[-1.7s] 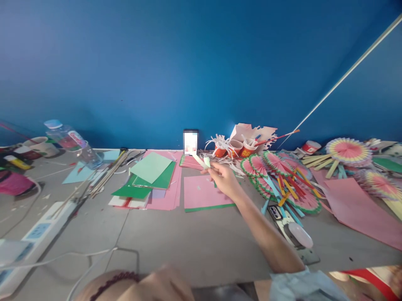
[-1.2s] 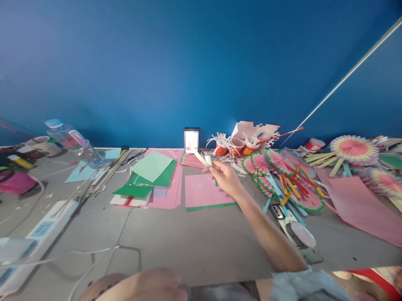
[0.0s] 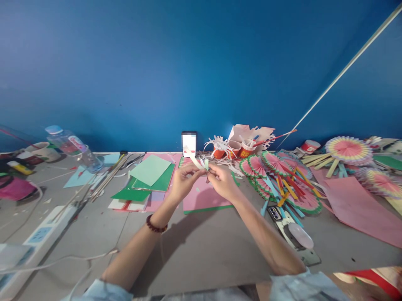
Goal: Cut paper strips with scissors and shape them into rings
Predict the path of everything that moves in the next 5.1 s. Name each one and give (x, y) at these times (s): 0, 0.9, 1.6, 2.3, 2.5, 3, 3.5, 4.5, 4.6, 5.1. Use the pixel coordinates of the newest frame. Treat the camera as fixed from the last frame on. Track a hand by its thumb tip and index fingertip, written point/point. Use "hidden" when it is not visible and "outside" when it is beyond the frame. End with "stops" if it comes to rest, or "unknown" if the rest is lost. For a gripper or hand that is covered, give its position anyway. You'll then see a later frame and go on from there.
light green paper strip: (200, 165) (200, 165) (197, 165) (192, 164) (192, 162) (191, 162) (192, 162) (192, 163) stops
right hand: (208, 174)/(199, 164) (208, 172)/(201, 167) (209, 173)/(201, 169) (206, 172)/(200, 172) (205, 170)/(202, 176) (206, 170)/(203, 171) (206, 172)/(201, 168) (205, 172)/(201, 173) (206, 172)/(201, 174) (207, 171)/(202, 177)

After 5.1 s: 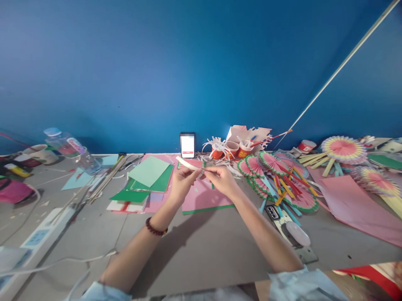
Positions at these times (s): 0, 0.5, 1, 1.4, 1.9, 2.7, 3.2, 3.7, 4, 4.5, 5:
light green paper strip: (189, 166) (189, 165) (184, 169) (181, 173) (192, 170) (193, 167) (199, 166) (200, 167) (201, 168) (203, 166) (199, 165)
roll of double-sided tape: (204, 172) (204, 172) (206, 171) (207, 172) (214, 165) (222, 169) (223, 170) hidden hidden hidden hidden
left hand: (202, 170)/(201, 174) (203, 171)/(202, 173) (205, 173)/(204, 175) (204, 174)/(204, 174) (204, 174)/(203, 174) (203, 170)/(202, 172) (207, 174)/(199, 170) (208, 176)/(204, 181) (209, 177)/(206, 183) (204, 177)/(205, 179) (201, 173)/(200, 175)
right hand: (205, 172)/(201, 178) (205, 173)/(200, 177) (208, 172)/(204, 175) (208, 172)/(208, 176) (214, 165)/(212, 167) (221, 170)/(219, 172) (220, 176)/(221, 175) (210, 164)/(206, 169) (205, 175)/(206, 175) (206, 172)/(207, 173) (206, 172)/(204, 171)

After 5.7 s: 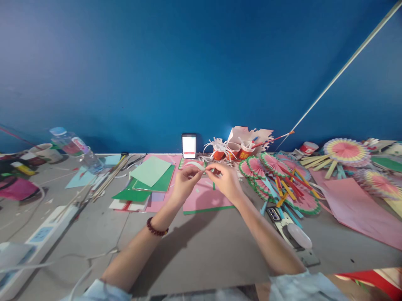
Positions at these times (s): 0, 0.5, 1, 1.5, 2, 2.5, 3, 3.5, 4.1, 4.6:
light green paper strip: (197, 165) (193, 166) (188, 169) (207, 174) (217, 188) (195, 191) (198, 185) (201, 187) (202, 186) (201, 181)
white tape backing strip: hidden hidden hidden (210, 166) (233, 162) (233, 146) (234, 129) (212, 148) (205, 146) (207, 146)
left hand: (204, 172)/(202, 175) (203, 172)/(203, 175) (202, 175)/(204, 178) (204, 180)/(206, 182) (209, 198)/(208, 202) (187, 198)/(184, 200) (191, 192)/(190, 194) (195, 192)/(194, 194) (198, 191)/(198, 194) (197, 184)/(199, 188)
right hand: (208, 171)/(205, 171) (208, 173)/(202, 173) (209, 174)/(204, 176) (216, 166)/(212, 167) (240, 156)/(239, 159) unknown

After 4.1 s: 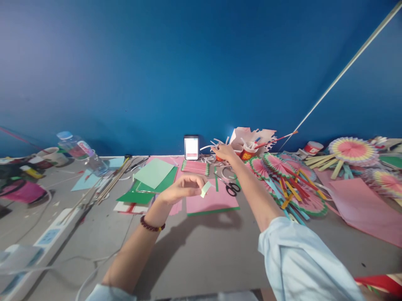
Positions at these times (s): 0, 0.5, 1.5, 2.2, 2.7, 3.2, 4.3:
light green paper strip: (205, 188) (204, 183) (232, 199) (208, 210) stops
left hand: (202, 193)/(202, 196) (201, 186)/(202, 190) (198, 188)/(201, 192) (194, 232)/(198, 227) (193, 233)/(198, 225) (193, 232)/(198, 226) (185, 231)/(193, 219)
right hand: (212, 147)/(217, 151) (215, 143)/(213, 146) (212, 186)/(213, 186) (192, 212)/(196, 212) stops

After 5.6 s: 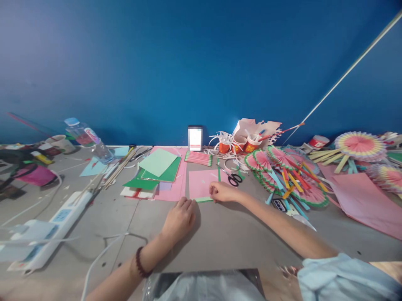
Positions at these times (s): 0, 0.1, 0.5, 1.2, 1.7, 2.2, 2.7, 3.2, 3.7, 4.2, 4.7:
left hand: (189, 212)/(197, 203) (190, 211)/(197, 202) (191, 212)/(198, 201) (192, 213)/(197, 204) (204, 209)/(207, 202) (206, 212)/(209, 206) (207, 212)/(208, 207) (207, 212)/(208, 206) (208, 212)/(209, 205) (201, 213)/(203, 206) (193, 206)/(193, 206)
right hand: (214, 199)/(210, 195) (214, 199)/(210, 195) (214, 199)/(210, 195) (215, 198)/(210, 197) (213, 198)/(209, 196) (213, 198)/(212, 197) (221, 195)/(220, 196) (221, 197)/(220, 196) (221, 200)/(214, 196) (226, 210)/(219, 201) (226, 207)/(221, 200)

